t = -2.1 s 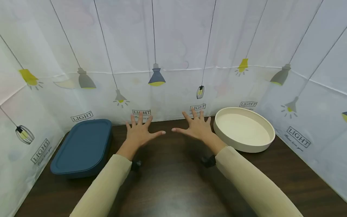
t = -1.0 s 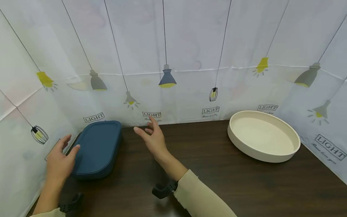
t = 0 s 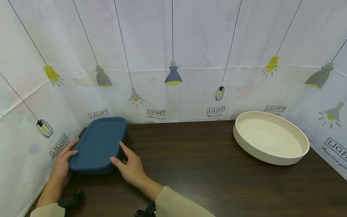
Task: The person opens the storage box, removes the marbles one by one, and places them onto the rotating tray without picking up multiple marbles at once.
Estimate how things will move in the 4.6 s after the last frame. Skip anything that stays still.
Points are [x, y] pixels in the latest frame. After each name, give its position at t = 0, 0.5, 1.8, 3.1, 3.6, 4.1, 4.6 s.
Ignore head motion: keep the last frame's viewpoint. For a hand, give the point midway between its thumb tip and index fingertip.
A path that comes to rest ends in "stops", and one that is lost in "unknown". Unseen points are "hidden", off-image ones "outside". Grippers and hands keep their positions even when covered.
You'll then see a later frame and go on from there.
blue storage box lid: [100, 143] [107, 142] [139, 141] [180, 136] stops
blue storage box: [99, 171] [106, 171] [138, 169] [179, 164] [187, 163] stops
left hand: [85, 142] [93, 141] [122, 140] [165, 135] [184, 149] [186, 152] [186, 152]
right hand: [122, 147] [130, 147] [162, 150] [202, 147] stops

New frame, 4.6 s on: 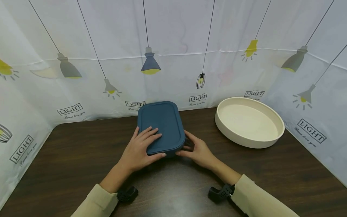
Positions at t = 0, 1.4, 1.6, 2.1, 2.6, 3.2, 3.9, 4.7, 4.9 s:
blue storage box lid: [160, 126] [143, 104] [133, 106] [126, 112] [119, 116] [108, 126] [111, 137] [116, 143] [118, 143]
blue storage box: [169, 153] [160, 131] stops
left hand: [167, 143] [134, 120] [124, 120] [115, 118] [107, 109] [94, 116] [95, 141] [101, 158] [102, 160]

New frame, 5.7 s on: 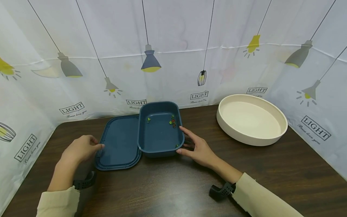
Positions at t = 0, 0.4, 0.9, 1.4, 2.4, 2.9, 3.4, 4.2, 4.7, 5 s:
round cream rotating tray: [252, 119] [252, 119] [252, 119] [252, 119] [251, 119] [250, 119] [247, 121] [242, 124] [241, 124] [237, 127]
left hand: [107, 145] [125, 131] [144, 113] [146, 112] [149, 117] [148, 119] [149, 119] stops
right hand: [183, 138] [185, 138] [246, 121] [301, 115] [284, 122] [283, 122] [281, 123] [274, 123] [274, 124] [269, 124]

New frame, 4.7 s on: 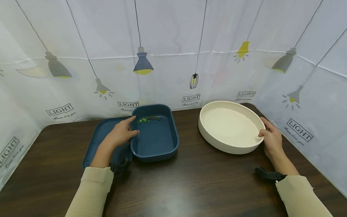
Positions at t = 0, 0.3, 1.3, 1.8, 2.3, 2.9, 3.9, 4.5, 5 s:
blue storage box: [155, 133] [155, 132] [163, 136] stops
round cream rotating tray: [232, 127] [227, 129] stops
left hand: [143, 123] [143, 123] [152, 121] [156, 122] [163, 111] [169, 116] [172, 123] [177, 132] [179, 134]

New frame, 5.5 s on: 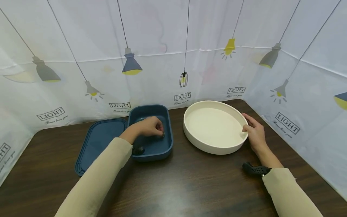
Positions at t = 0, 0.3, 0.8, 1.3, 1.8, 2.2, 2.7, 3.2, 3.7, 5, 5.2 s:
small glass marble: [163, 136] [162, 126] [175, 125] [189, 124] [206, 123] [204, 123] [207, 130] [207, 131] [207, 132] [231, 144] [231, 144]
left hand: [167, 133] [166, 126] [164, 113] [187, 113] [211, 121] [213, 122] [215, 129] [216, 129] [214, 130] [174, 113] [171, 114]

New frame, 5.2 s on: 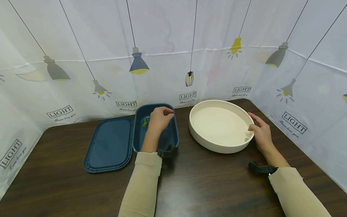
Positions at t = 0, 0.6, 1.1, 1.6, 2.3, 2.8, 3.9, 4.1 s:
left hand: [177, 113] [174, 118] [174, 122] [175, 127] [174, 124] [176, 117] [212, 118] [216, 122]

